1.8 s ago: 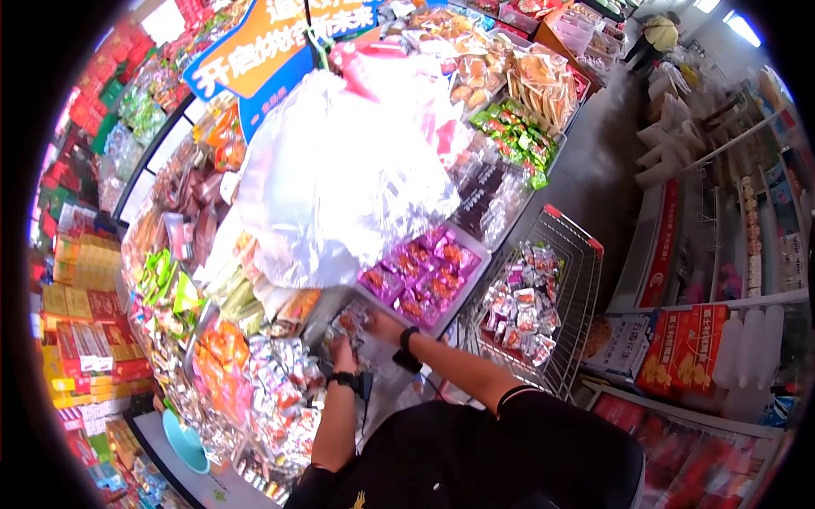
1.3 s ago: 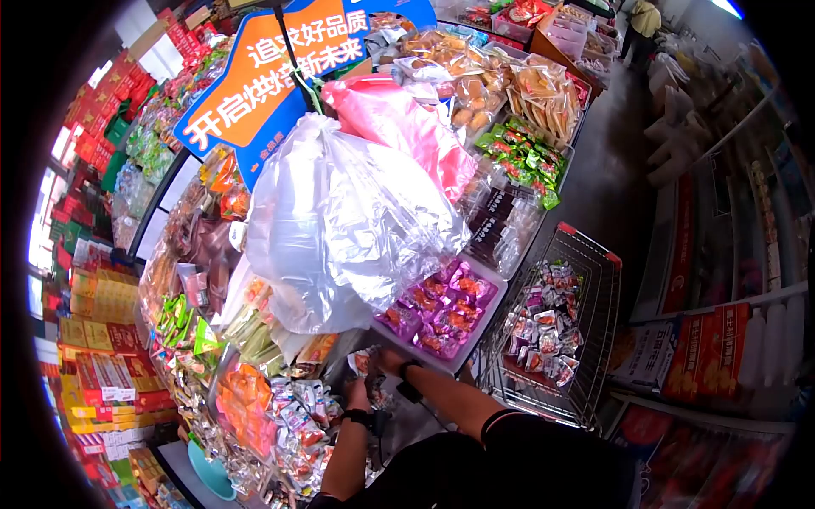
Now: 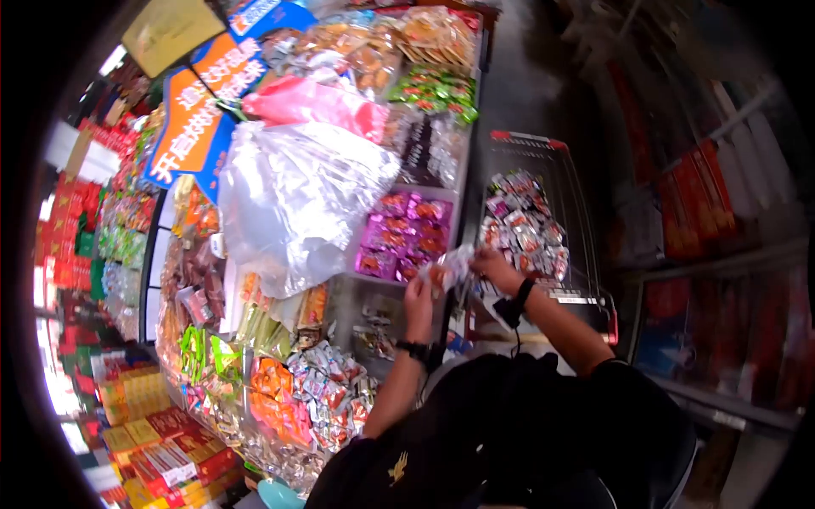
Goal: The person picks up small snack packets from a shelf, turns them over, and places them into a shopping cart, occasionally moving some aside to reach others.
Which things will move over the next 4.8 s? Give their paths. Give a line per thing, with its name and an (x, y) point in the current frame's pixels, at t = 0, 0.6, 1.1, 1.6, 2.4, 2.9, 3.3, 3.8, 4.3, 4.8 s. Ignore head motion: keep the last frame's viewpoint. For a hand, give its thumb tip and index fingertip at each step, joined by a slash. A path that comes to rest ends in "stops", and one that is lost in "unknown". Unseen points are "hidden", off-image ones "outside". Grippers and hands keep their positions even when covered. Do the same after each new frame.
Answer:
silver and red snack packet: (450, 268) (522, 261) hidden hidden hidden hidden hidden hidden hidden hidden
silver and red snack packet: hidden hidden hidden hidden (377, 318) (401, 310) (469, 275) (500, 261) hidden hidden
left hand: (427, 280)/(427, 275) (422, 296)/(425, 292) (386, 338)/(388, 339) (375, 322)/(357, 341) (382, 334)/(368, 335) (396, 324)/(401, 319) (454, 291)/(459, 284) (429, 304)/(432, 299) (386, 335)/(373, 333) (409, 335)/(401, 329)
right hand: (470, 262)/(468, 261) (533, 253)/(530, 249) (402, 303)/(403, 304) (406, 315)/(405, 318) (411, 314)/(411, 312) (420, 308)/(419, 304) (490, 274)/(491, 271) (492, 263)/(491, 258) (407, 316)/(402, 312) (388, 324)/(388, 324)

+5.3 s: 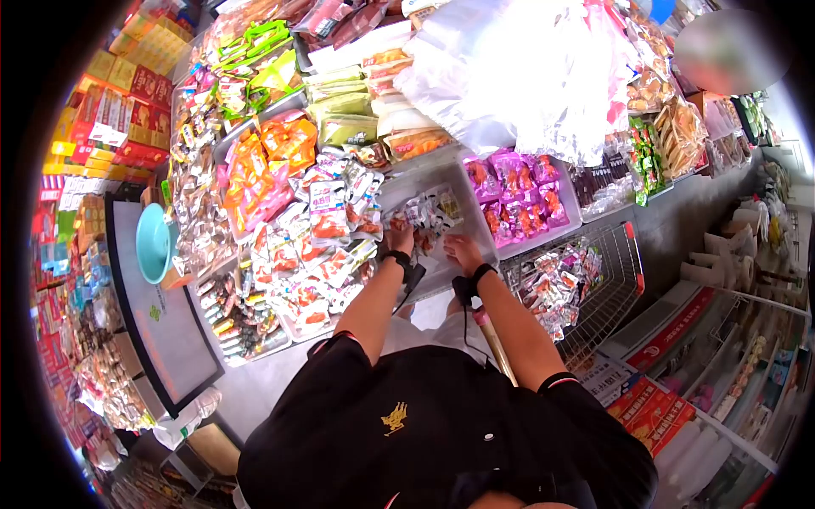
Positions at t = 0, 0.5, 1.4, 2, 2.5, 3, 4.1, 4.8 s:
wire shopping cart with red corners: (572, 289) (572, 289) (572, 289) (572, 299) (581, 307) (586, 298) (578, 291) (578, 291)
silver and red snack packet: (410, 219) (427, 216) (552, 316) (580, 364) hidden hidden hidden hidden
left hand: (410, 226)/(397, 232) (420, 217)/(412, 219) (520, 291)/(520, 288) (492, 361)/(499, 345) (504, 362)/(514, 347) (519, 356)/(524, 341) (456, 244)/(457, 245) (413, 242)/(413, 246)
right hand: (445, 244)/(444, 238) (447, 238)/(449, 229) (564, 330)/(563, 323) (561, 383)/(557, 375) (534, 407)/(533, 397) (544, 396)/(548, 393) (543, 326)/(542, 314) (439, 221)/(440, 210)

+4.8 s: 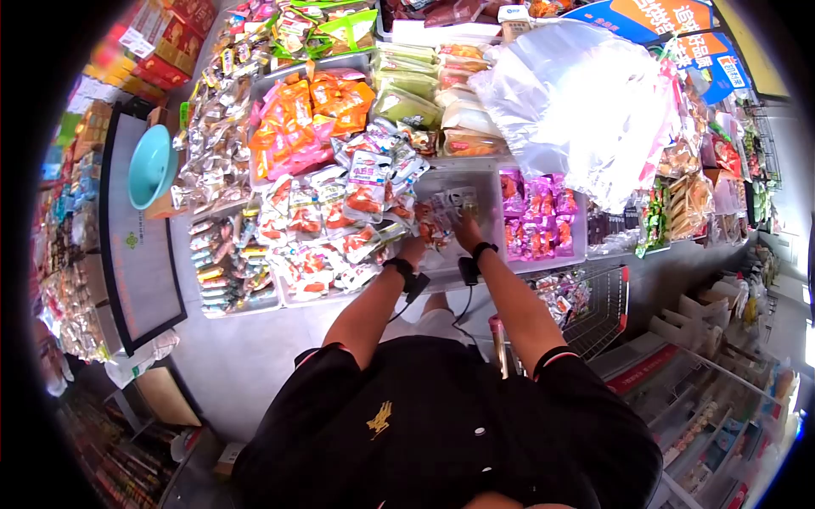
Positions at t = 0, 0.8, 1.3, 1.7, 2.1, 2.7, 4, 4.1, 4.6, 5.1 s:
wire shopping cart with red corners: (569, 310) (569, 310) (569, 310) (569, 310) (569, 310) (569, 310) (569, 310) (569, 310) (561, 324) (547, 322)
silver and red snack packet: (439, 224) (557, 334) (569, 327) hidden hidden hidden hidden hidden hidden hidden
silver and red snack packet: hidden hidden hidden (451, 222) (449, 231) (528, 286) (572, 331) (571, 331) hidden hidden
left hand: (427, 235)/(425, 239) (548, 314)/(550, 308) (521, 289)/(525, 289) (438, 238)/(441, 240) (429, 236)/(430, 237) (507, 274)/(504, 274) (557, 332)/(554, 327) (552, 338)/(549, 332) (515, 363)/(519, 360) (496, 299)/(498, 296)
right hand: (456, 221)/(459, 211) (557, 349)/(557, 343) (576, 332)/(577, 330) (494, 257)/(492, 247) (460, 230)/(467, 219) (549, 300)/(549, 295) (587, 362)/(585, 356) (586, 356)/(583, 350) (562, 328)/(556, 322) (509, 274)/(502, 270)

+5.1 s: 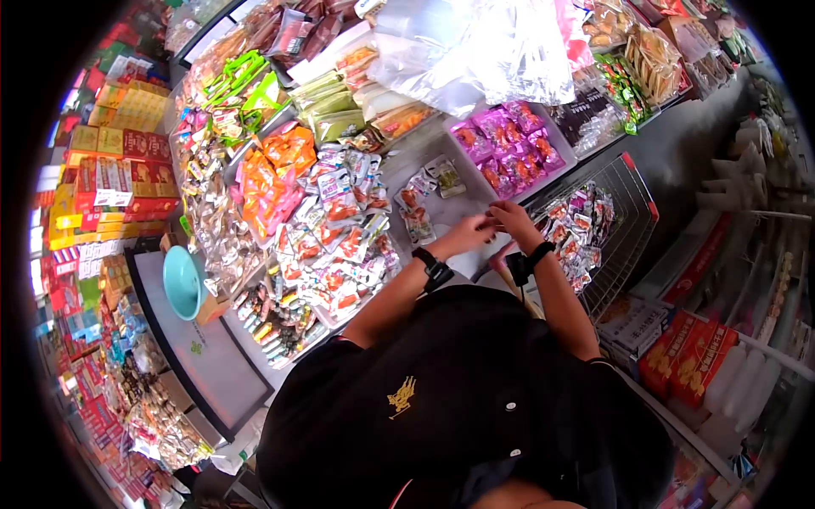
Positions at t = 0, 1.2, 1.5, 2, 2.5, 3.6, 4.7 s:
bunch of white and olive snack packets: (442, 177) (444, 172) (447, 173) (467, 166) (572, 231) (646, 365) (629, 389)
left hand: (492, 234)/(494, 231) (451, 188)/(439, 175) (445, 187)/(438, 180) (469, 173)/(475, 178) (573, 244)/(574, 236) (655, 376)/(650, 371) (638, 399)/(635, 390)
right hand: (495, 208)/(490, 207) (455, 188)/(455, 188) (454, 183)/(454, 180) (496, 197)/(483, 182) (579, 256)/(589, 239) (653, 373)/(649, 365) (641, 397)/(630, 396)

